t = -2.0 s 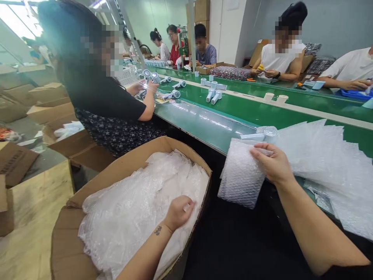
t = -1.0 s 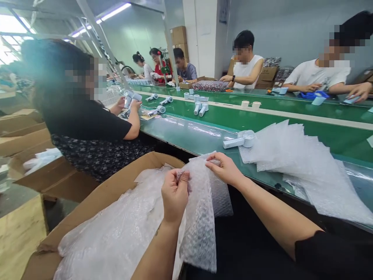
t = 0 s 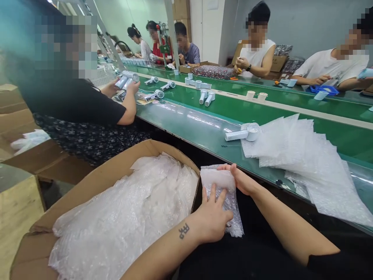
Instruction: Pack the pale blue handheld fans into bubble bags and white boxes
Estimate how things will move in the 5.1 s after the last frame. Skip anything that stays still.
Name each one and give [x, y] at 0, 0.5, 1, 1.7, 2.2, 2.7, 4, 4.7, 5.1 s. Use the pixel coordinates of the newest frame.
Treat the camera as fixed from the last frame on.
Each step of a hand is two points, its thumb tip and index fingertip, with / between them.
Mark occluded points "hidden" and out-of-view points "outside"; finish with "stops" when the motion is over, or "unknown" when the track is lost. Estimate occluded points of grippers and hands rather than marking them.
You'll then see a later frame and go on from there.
stack of bubble bags: [223, 198] [233, 180] [236, 191] [267, 191] outside outside [307, 166] [309, 164] [310, 163]
bubble bag: [223, 200] [232, 180] [237, 192] hidden hidden hidden hidden hidden hidden
bubble bag: hidden [182, 186] [174, 165] [295, 201] outside outside hidden hidden hidden
pale blue handheld fan: [203, 96] [203, 96] [203, 96] [203, 96] [203, 96] [203, 96] [203, 96] [232, 88] [333, 90]
left hand: [225, 225]/[228, 223] [193, 173]/[193, 181] [175, 173]/[175, 172] [288, 238]/[279, 224] [364, 230]/[343, 225] unknown
right hand: [227, 167]/[216, 171] [240, 161]/[241, 158] [244, 166]/[242, 163] [341, 169]/[307, 169] outside outside [352, 158]/[354, 149] unknown

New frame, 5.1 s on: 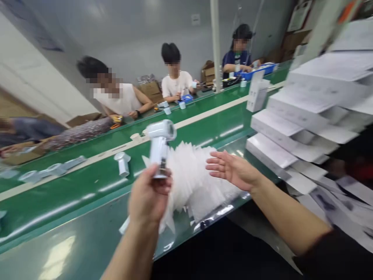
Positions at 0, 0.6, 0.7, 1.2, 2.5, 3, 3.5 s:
pale blue handheld fan: [160, 146] [333, 180] [323, 189] [274, 185] [302, 184] [291, 137] [248, 136]
bubble bag: hidden [229, 169] [230, 166] [255, 173] [273, 160] [293, 132] [262, 133]
white product box: hidden [292, 148] [292, 148] [292, 148] [292, 148] [292, 148] [282, 151]
left hand: [159, 167]/[165, 168] [248, 180]/[246, 181] [247, 175]/[247, 178] [272, 157]/[264, 157] [302, 181]/[307, 180] [299, 113]/[277, 96] [267, 131]/[248, 129]
right hand: [224, 151]/[215, 155] [339, 171]/[312, 171] [326, 179]/[309, 182] [283, 186]/[268, 173] [295, 170]/[295, 172] [315, 80]/[315, 89] [292, 173]/[293, 171]

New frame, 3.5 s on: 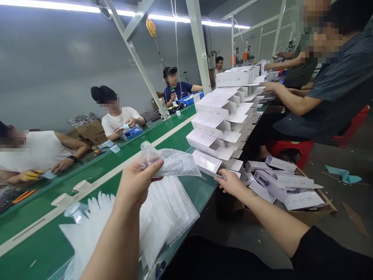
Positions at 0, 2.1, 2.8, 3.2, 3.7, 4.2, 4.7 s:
pale blue handheld fan: [76, 211] [93, 207] [191, 154] [227, 188] [208, 187] [215, 188] [214, 188]
bubble bag: hidden hidden hidden [181, 194] [188, 179] [195, 174] [196, 175]
white product box: [207, 163] [133, 160] [147, 150] stops
left hand: [166, 163]/[161, 162] [94, 203]/[87, 205] [195, 206]/[191, 204] [189, 191]/[192, 195] [194, 170]/[191, 168] [200, 174]/[198, 180] [206, 192]/[211, 182]
right hand: [216, 179]/[219, 176] [136, 165]/[135, 148] [190, 153]/[187, 151] [225, 185]/[220, 186] [206, 187]/[201, 184] [214, 187]/[208, 177] [210, 186]/[212, 180]

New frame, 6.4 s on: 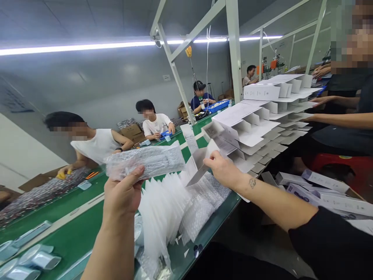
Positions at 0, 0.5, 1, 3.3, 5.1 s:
pale blue handheld fan: [149, 163] [169, 158] [173, 155] [166, 155] hidden
bubble bag: [145, 163] [169, 157] [173, 153] [165, 152] hidden
white product box: [198, 165] [180, 174] [175, 178] [167, 177] [137, 157]
left hand: [147, 164]/[135, 159] [155, 164]/[163, 161] [171, 149]/[177, 147] [164, 169]/[156, 149] [134, 160]/[134, 160]
right hand: [217, 166]/[208, 166] [190, 160]/[184, 163] [176, 170]/[174, 155] unknown

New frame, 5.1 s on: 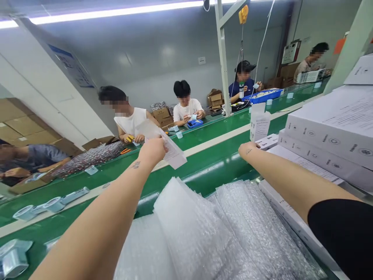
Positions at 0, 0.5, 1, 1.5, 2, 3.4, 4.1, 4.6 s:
pale blue handheld fan: [115, 216] [115, 216] [115, 216] [110, 209] hidden [237, 276] [233, 242] [146, 175]
bubble bag: hidden hidden hidden hidden hidden [185, 261] [199, 254] [115, 208]
white product box: [170, 149] [197, 166] stops
white product box: hidden [178, 137] outside outside stops

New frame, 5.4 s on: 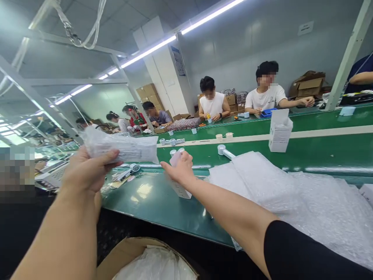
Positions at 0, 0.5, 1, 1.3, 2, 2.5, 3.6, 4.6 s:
pale blue handheld fan: [122, 149] [161, 170] [178, 165] [181, 170] [189, 176] hidden hidden hidden
pale blue handheld fan: [226, 152] [226, 152] [226, 152] [226, 152] [226, 152] [226, 152] [226, 152] [286, 136]
bubble bag: [119, 148] [159, 170] [177, 164] [181, 168] [189, 175] [195, 181] hidden hidden
white product box: [181, 180] [187, 192] [191, 192] [193, 193] [195, 193] [198, 192] [259, 115] [311, 121]
left hand: [125, 151]/[114, 145] [154, 171]/[153, 162] [170, 168]/[169, 161] [168, 171]/[176, 163] [182, 177]/[184, 180] [194, 183]/[186, 188] unknown
right hand: [165, 166]/[180, 154] [179, 173]/[176, 169] unknown

